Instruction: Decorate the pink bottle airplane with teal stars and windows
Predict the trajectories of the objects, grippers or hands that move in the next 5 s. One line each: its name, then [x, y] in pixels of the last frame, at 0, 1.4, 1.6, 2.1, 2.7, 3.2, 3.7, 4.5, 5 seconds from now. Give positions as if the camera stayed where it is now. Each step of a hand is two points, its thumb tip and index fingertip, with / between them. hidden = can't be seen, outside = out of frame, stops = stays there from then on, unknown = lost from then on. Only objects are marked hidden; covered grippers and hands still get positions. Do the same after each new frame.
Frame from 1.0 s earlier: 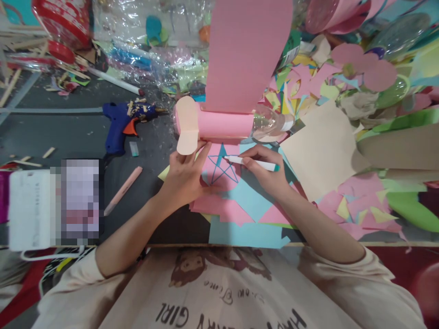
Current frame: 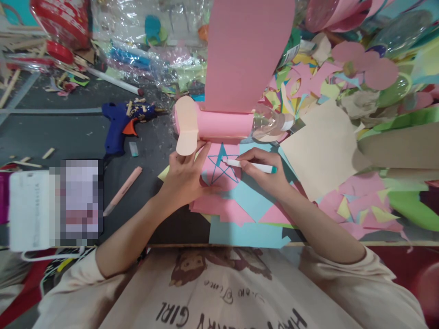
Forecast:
white marker with teal end: [250, 165] [255, 164] [257, 164] [253, 165] [254, 166] [251, 170] [254, 165] [252, 174] [251, 174]
right hand: [237, 162]/[240, 172] [240, 162]/[235, 163] [239, 161]/[239, 160] [237, 164]/[235, 164] [236, 163]/[237, 166] [234, 168]/[234, 174] [237, 161]/[239, 165] [232, 170]/[235, 174] [232, 173]/[234, 178]

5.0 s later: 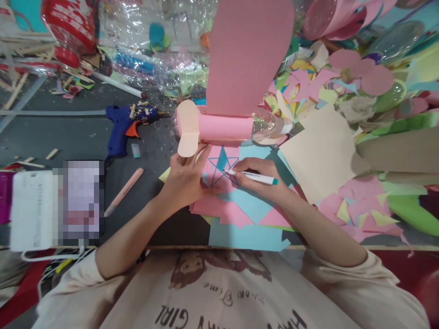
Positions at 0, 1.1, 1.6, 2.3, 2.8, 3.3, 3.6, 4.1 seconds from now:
right hand: [232, 175]/[234, 180] [238, 172]/[238, 174] [238, 173]/[237, 175] [239, 172]/[239, 175] [239, 172]/[240, 176] [239, 171]/[239, 175] [239, 168]/[241, 171] [240, 170]/[242, 176]

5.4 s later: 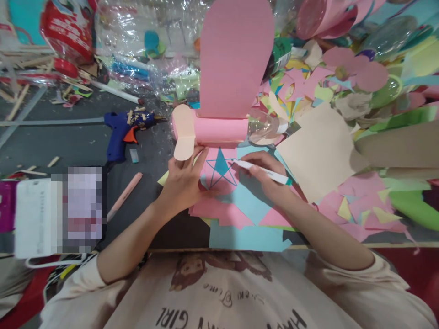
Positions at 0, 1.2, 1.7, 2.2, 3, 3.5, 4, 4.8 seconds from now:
white marker with teal end: [261, 171] [248, 171] [247, 174] [247, 174] [246, 184] [248, 174] [249, 181] [252, 179]
pink bottle airplane: [222, 130] [223, 119] [223, 118] [223, 119] [223, 122] stops
right hand: [249, 167]/[240, 164] [233, 171]/[229, 165] [232, 173]/[231, 169] [232, 173]/[230, 172] [231, 184]/[230, 189] [234, 172]/[233, 173] [232, 179]/[231, 185] [235, 176]/[234, 181]

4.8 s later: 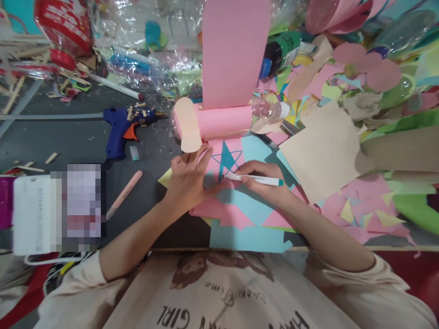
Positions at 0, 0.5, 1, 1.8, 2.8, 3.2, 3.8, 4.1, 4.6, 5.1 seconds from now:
white marker with teal end: [254, 179] [254, 175] [256, 175] [254, 175] [256, 177] [258, 176] [254, 183] [251, 187] [269, 166] [255, 174]
right hand: [237, 176]/[236, 181] [239, 172]/[236, 173] [240, 171]/[237, 175] [239, 170]/[238, 175] [240, 173]/[240, 180] [242, 173]/[240, 180] [239, 181]/[236, 186] [237, 186]/[231, 189] [253, 160]/[249, 164] [248, 175]/[229, 168]

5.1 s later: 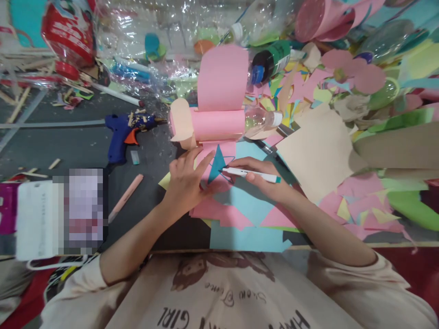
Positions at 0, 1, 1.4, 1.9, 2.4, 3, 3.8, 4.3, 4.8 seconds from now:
white marker with teal end: [252, 175] [251, 166] [251, 166] [255, 165] [252, 165] [254, 165] [255, 164] [256, 162] [255, 166]
right hand: [245, 176]/[227, 169] [230, 164]/[235, 174] [231, 165]/[237, 175] [235, 164]/[242, 173] [232, 161]/[239, 172] [233, 162]/[242, 173] [235, 164]/[243, 174] [235, 159]/[245, 169] [235, 164]/[247, 173]

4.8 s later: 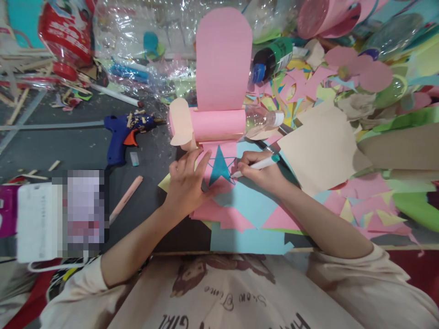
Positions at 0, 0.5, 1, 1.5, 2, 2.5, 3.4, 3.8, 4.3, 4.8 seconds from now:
white marker with teal end: [255, 167] [257, 163] [259, 166] [257, 167] [263, 161] [255, 157] stops
right hand: [235, 166]/[247, 175] [235, 160]/[248, 171] [239, 165]/[254, 173] [238, 166]/[250, 175] [241, 155]/[251, 167] [234, 153]/[239, 158] [235, 155]/[240, 163] [234, 151]/[241, 159] [239, 151]/[245, 159] [239, 155]/[244, 162]

